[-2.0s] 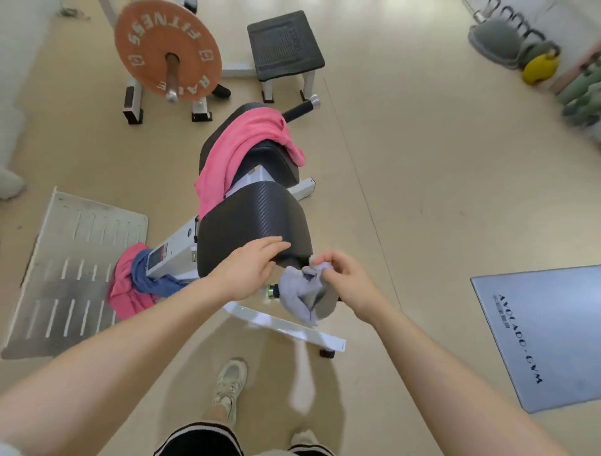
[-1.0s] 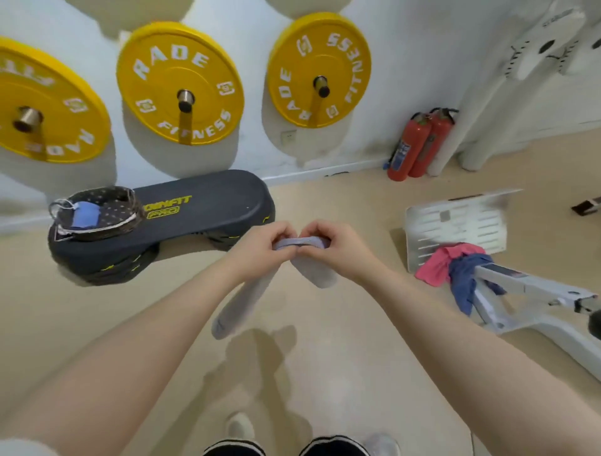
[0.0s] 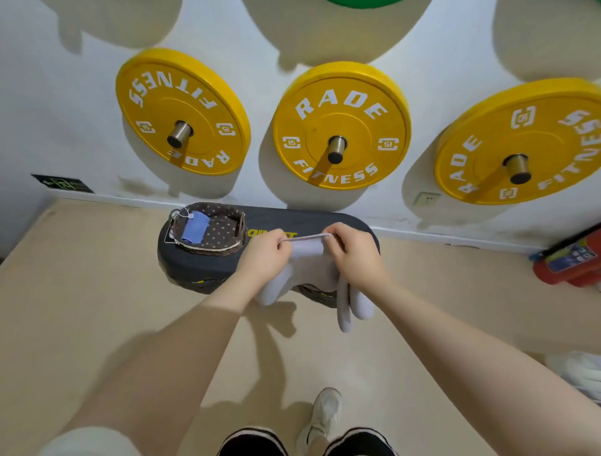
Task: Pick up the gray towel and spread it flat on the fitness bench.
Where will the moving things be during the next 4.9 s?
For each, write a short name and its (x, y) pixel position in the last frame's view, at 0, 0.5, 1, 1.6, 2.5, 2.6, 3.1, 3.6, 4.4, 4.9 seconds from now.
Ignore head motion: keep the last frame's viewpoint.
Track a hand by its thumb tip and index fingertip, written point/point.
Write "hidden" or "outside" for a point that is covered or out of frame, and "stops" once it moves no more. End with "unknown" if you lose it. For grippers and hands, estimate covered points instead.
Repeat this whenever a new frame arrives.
gray towel: (310, 266) (299, 216) (311, 165) (315, 236) (319, 264) (317, 262) (301, 264) (304, 263) (306, 260) (307, 253)
left hand: (279, 242)/(280, 251) (287, 204)/(276, 198) (273, 165)/(274, 163) (289, 246)/(291, 244) (274, 248)/(272, 243) (279, 247)/(276, 247) (259, 257)/(258, 257) (245, 264)/(242, 258) (328, 236)/(325, 235) (350, 249)/(350, 248)
right hand: (328, 233)/(322, 236) (335, 197)/(329, 199) (359, 160)/(351, 162) (346, 257)/(337, 257) (284, 239)/(279, 236) (282, 234)/(280, 230) (265, 240)/(269, 240) (266, 239)/(264, 233) (364, 240)/(366, 242) (377, 250)/(379, 253)

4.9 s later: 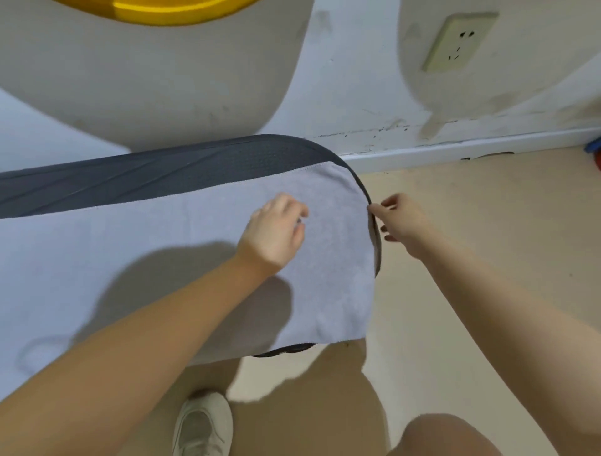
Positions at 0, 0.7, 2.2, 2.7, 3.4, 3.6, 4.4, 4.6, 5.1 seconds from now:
gray towel: (178, 268) (180, 284) (99, 323) (87, 332) (57, 331) (28, 335) outside outside outside
left hand: (301, 221)/(300, 217) (353, 258)/(338, 274) outside outside outside outside outside outside outside
right hand: (370, 204)/(376, 210) (356, 222)/(352, 230) (4, 246)/(10, 239) outside outside outside outside outside outside

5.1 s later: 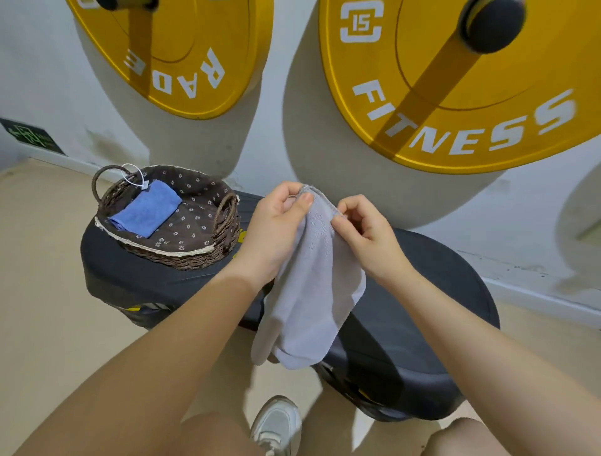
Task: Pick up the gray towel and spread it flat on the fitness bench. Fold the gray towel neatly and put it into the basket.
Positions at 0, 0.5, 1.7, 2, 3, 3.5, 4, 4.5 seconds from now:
gray towel: (308, 282) (387, 253) (363, 305) (366, 280) (367, 269) (370, 270) stops
left hand: (310, 195)/(317, 199) (317, 140)/(330, 145) (314, 221)/(314, 225) (324, 201)/(323, 207) (301, 286)/(294, 294) (294, 287)/(286, 286) (294, 290)/(280, 288) (294, 301)/(294, 302)
right hand: (330, 218)/(333, 220) (447, 254)/(464, 268) (439, 242)/(432, 241) (441, 223)/(431, 220) (431, 314)/(433, 310) (431, 333)/(430, 326) (426, 334)/(426, 328) (435, 347)/(433, 343)

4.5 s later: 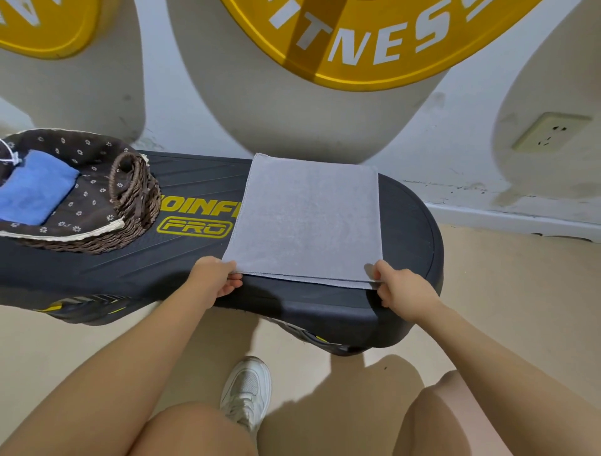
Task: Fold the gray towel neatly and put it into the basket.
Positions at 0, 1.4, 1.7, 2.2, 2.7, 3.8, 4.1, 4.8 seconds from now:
gray towel: (308, 221) (323, 251) (323, 247) (320, 241) (321, 243) (308, 229) (287, 226) (287, 230)
left hand: (233, 264)/(231, 266) (267, 205)/(267, 215) (267, 194)/(263, 208) (283, 205)/(284, 189) (322, 268)/(315, 216) (316, 207)/(326, 205) (270, 219)/(274, 224) (281, 233)/(269, 218)
right hand: (381, 282)/(379, 278) (397, 230)/(401, 240) (393, 220)/(400, 230) (353, 220)/(356, 209) (374, 256)/(391, 235) (306, 227)/(323, 203) (288, 222)/(286, 211) (284, 232)/(312, 210)

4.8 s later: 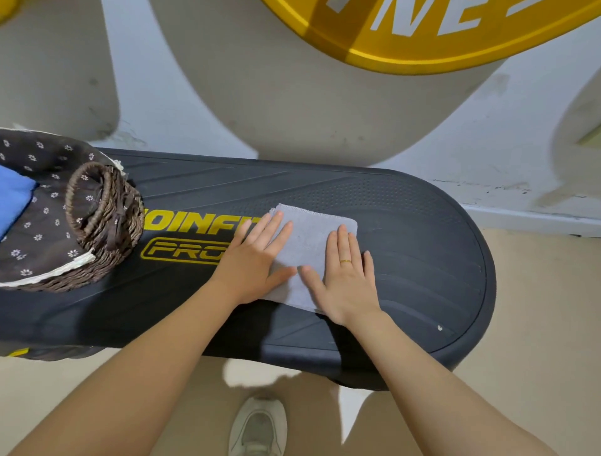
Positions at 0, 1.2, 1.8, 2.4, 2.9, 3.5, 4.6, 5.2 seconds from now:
gray towel: (305, 256) (304, 254) (277, 239) (271, 248) (275, 244) (216, 227) outside outside
left hand: (298, 262)/(280, 235) (284, 263)/(305, 259) (272, 227)/(272, 206) (271, 276)/(267, 215) (273, 275)/(264, 215) (199, 250)/(209, 181) outside outside
right hand: (305, 265)/(335, 228) (316, 261)/(312, 254) (271, 258)/(272, 230) (274, 222)/(289, 193) (273, 265)/(293, 234) (221, 240)/(223, 208) (16, 188)/(29, 172) outside/(16, 183)

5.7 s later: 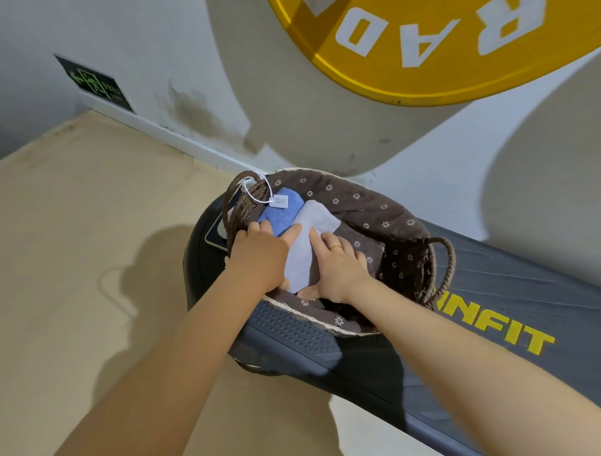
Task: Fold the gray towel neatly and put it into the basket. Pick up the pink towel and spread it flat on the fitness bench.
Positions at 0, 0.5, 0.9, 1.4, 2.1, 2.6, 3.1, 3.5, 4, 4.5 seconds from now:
gray towel: (304, 244) (323, 250) stops
left hand: (293, 274)/(299, 214) (491, 279)/(476, 245) unknown
right hand: (294, 291)/(310, 225) (532, 284)/(521, 288) unknown

